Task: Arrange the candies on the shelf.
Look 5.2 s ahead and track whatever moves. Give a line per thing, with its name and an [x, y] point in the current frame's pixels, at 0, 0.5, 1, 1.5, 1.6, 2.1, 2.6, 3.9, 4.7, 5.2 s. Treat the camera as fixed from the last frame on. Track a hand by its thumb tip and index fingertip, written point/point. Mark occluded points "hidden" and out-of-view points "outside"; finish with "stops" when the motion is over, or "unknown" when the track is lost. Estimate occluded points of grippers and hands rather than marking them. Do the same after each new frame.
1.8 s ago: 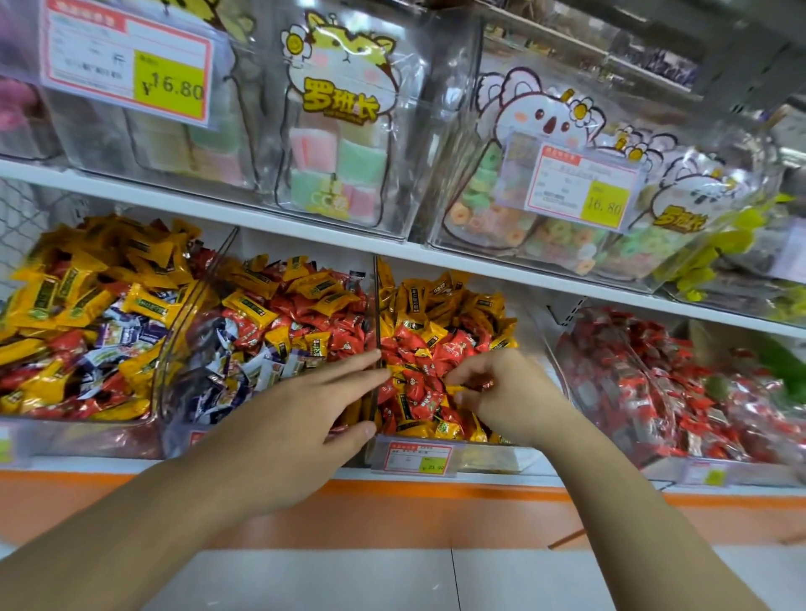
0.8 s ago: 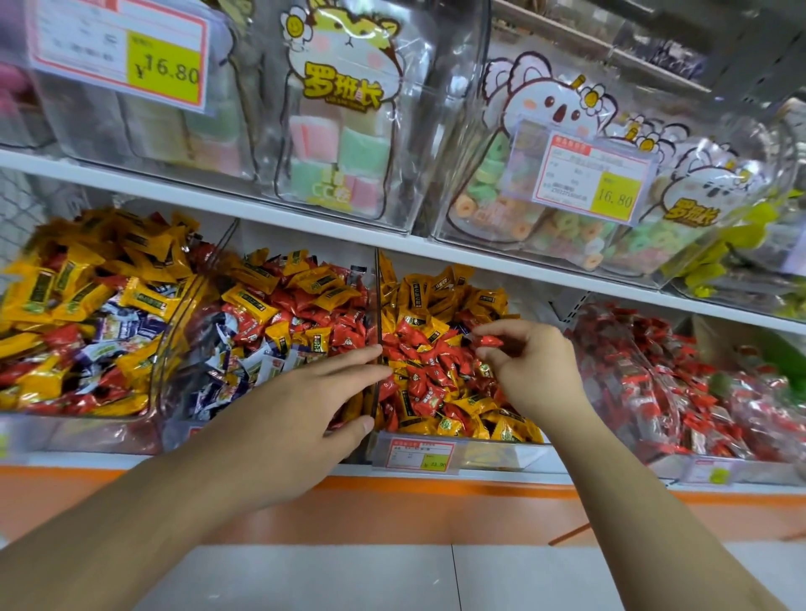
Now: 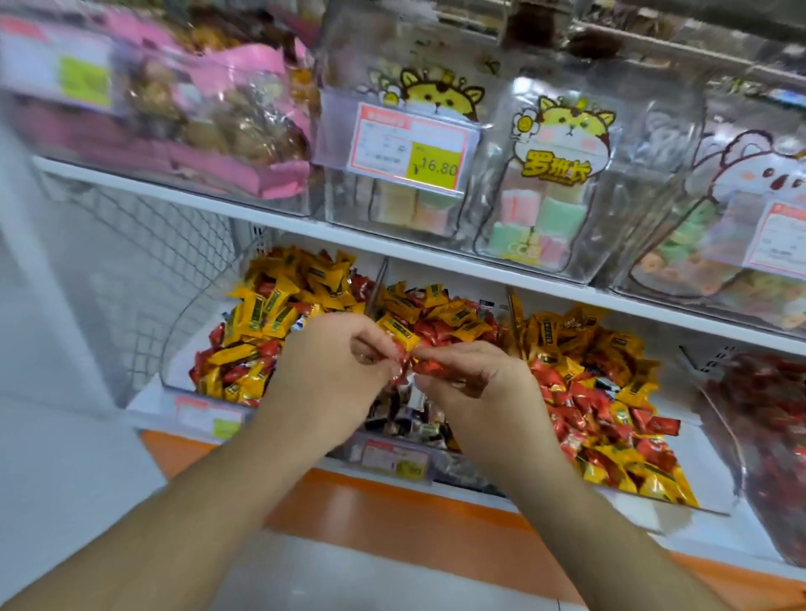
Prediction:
red wrapped candy: [411, 365] [295, 306] hidden hidden hidden hidden hidden hidden hidden hidden
blue and white wrapped candy: hidden hidden hidden [608, 385] [607, 385] [620, 376] [491, 368] hidden hidden hidden
left hand: [397, 362]/[396, 357] [292, 310]/[308, 287] [485, 395]/[506, 347] [566, 438]/[588, 372] [560, 438]/[586, 374] [533, 423]/[554, 367] [494, 386]/[502, 359] [538, 436]/[553, 381] [486, 388]/[494, 375] unknown
right hand: [421, 377]/[415, 350] [356, 371]/[342, 313] [596, 378]/[582, 348] [618, 397]/[606, 372] [608, 396]/[606, 371] [633, 373]/[633, 365] [503, 377]/[504, 362] [600, 383]/[605, 366] [531, 372]/[525, 362] [599, 374]/[597, 358]

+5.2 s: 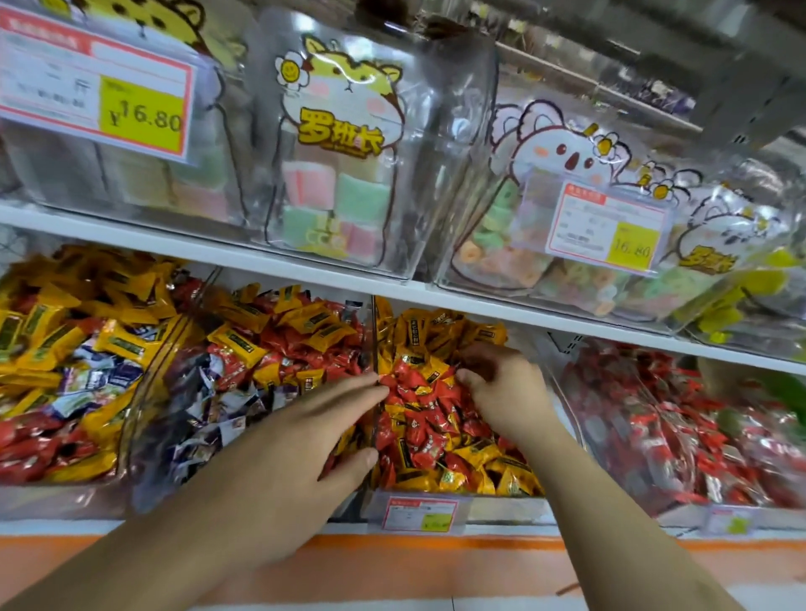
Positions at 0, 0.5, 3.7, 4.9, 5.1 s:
right hand: [461, 370]/[459, 354] [480, 381]/[466, 377] [498, 379]/[489, 381] [416, 460]/[412, 395] [438, 424]/[426, 406]

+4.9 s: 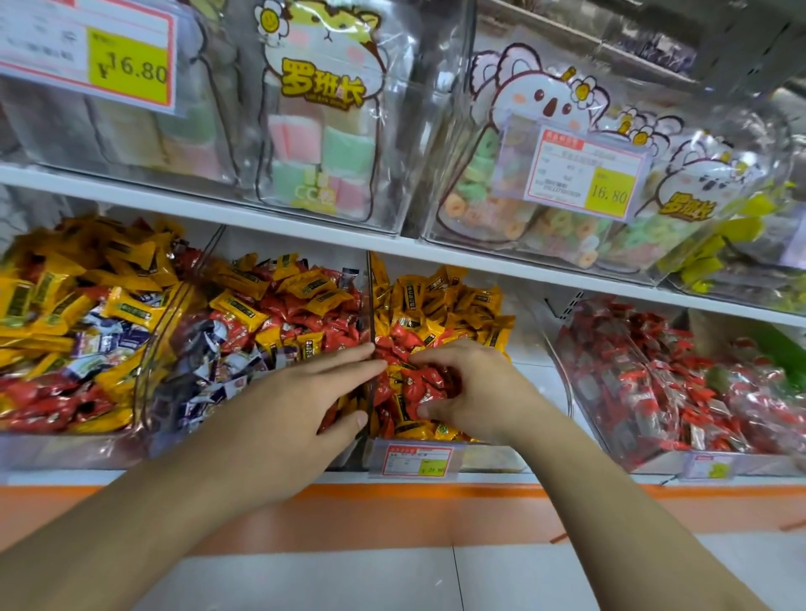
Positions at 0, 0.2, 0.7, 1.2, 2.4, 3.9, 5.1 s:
red wrapped candy: [432, 377] [439, 372] [453, 339] [285, 338] hidden hidden hidden
left hand: [374, 405]/[398, 342] [371, 408]/[397, 346] [355, 384]/[368, 344] [274, 354]/[286, 305] [357, 382]/[369, 314] [254, 344]/[260, 305] [260, 348]/[282, 291]
right hand: [413, 413]/[408, 355] [433, 381]/[422, 364] [436, 341]/[439, 336] [282, 355]/[274, 334] [402, 358]/[403, 312] [264, 340]/[255, 328] [414, 333]/[398, 305]

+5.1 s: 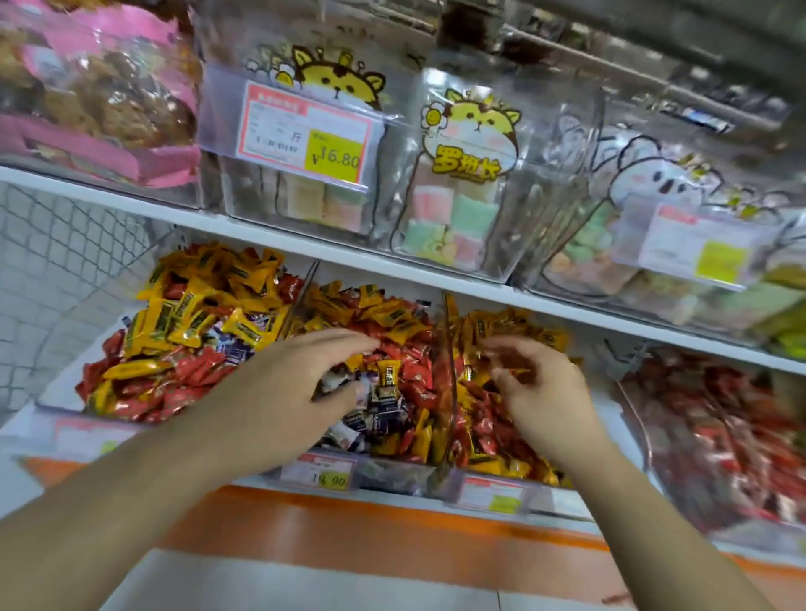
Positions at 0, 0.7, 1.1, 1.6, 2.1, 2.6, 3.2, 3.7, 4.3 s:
red wrapped candy: hidden [482, 355] [340, 359] hidden hidden hidden hidden hidden hidden
red wrapped candy: hidden hidden hidden hidden hidden [502, 384] [395, 339] [263, 311] hidden
left hand: [369, 375]/[388, 325] [432, 392]/[444, 365] [346, 371]/[346, 358] [340, 367]/[349, 310] [455, 451]/[475, 381] [454, 444]/[470, 389] [398, 392]/[407, 368] [175, 328]/[179, 309] [334, 364]/[351, 323]
right hand: [493, 370]/[480, 343] [480, 358]/[492, 340] [399, 359]/[396, 349] [494, 353]/[473, 339] [480, 431]/[477, 385] [500, 396]/[510, 395] [387, 366]/[389, 351] [255, 335]/[257, 333] [483, 364]/[450, 341]

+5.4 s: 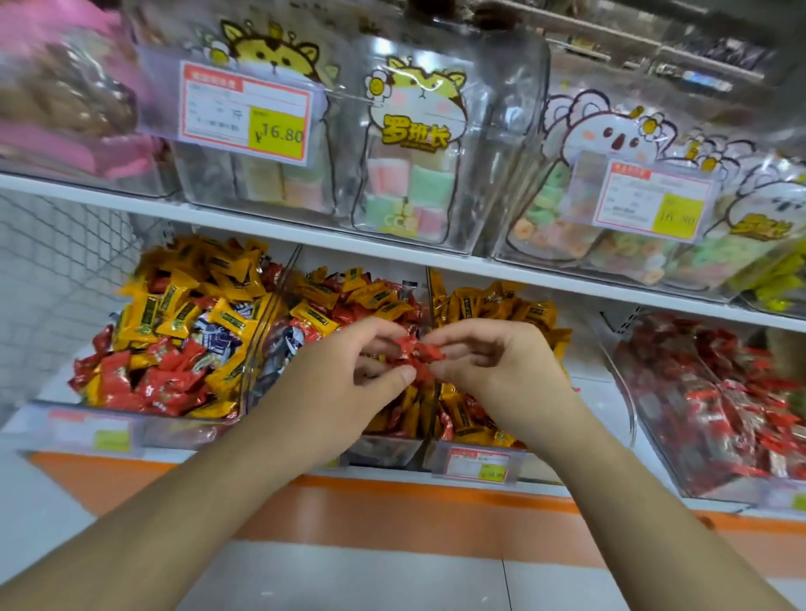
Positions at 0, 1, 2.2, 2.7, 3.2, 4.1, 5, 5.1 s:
red wrapped candy: hidden hidden [475, 355] [318, 334] hidden hidden hidden hidden
red wrapped candy: hidden hidden hidden hidden hidden hidden [238, 321] [218, 331]
left hand: [415, 370]/[419, 332] [309, 349]/[318, 298] [415, 390]/[429, 357] [341, 342]/[342, 326] [306, 339]/[314, 293] [397, 406]/[414, 367] [258, 334]/[255, 307] [249, 342]/[241, 291]
right hand: [433, 368]/[425, 347] [434, 332]/[418, 315] [490, 365]/[490, 358] [390, 360]/[385, 340] [459, 345]/[442, 337] [476, 415]/[459, 424] [383, 345]/[374, 342] [394, 344]/[384, 340]

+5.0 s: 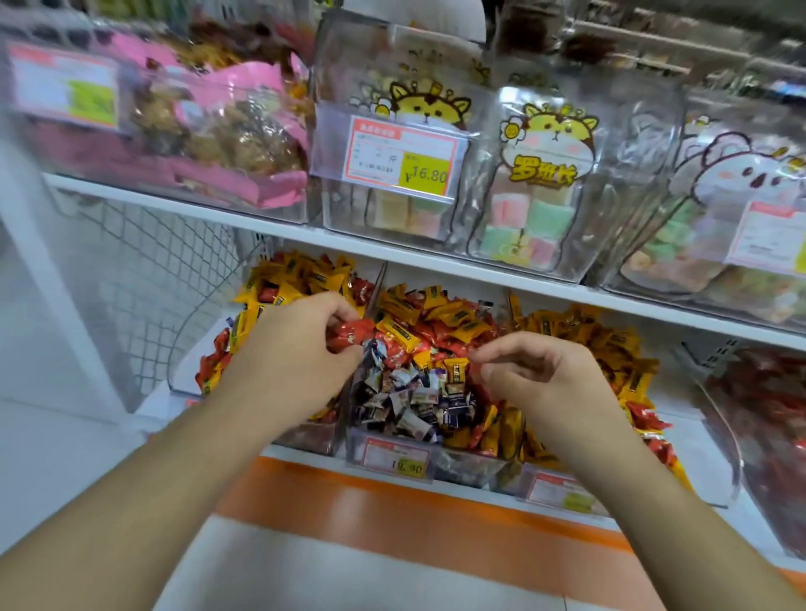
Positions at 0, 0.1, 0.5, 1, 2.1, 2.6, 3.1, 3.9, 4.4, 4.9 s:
red wrapped candy: [350, 334] [330, 342] hidden hidden hidden hidden hidden hidden hidden hidden
red wrapped candy: hidden hidden hidden hidden hidden [590, 388] [587, 397] [625, 381] [503, 373] [377, 342]
left hand: [366, 347]/[365, 322] [356, 353]/[349, 306] [492, 411]/[506, 352] [535, 462]/[554, 394] [371, 351]/[370, 301] [541, 444]/[554, 371] [543, 454]/[560, 384] [528, 434]/[540, 374] [502, 376]/[505, 350] [371, 333]/[372, 323]
right hand: [483, 365]/[478, 362] [493, 365]/[486, 361] [611, 400]/[589, 393] [595, 450]/[586, 452] [525, 365]/[513, 356] [638, 407]/[606, 371] [584, 413]/[580, 382] [621, 387]/[618, 363] [497, 388]/[492, 359] [413, 383]/[412, 330]

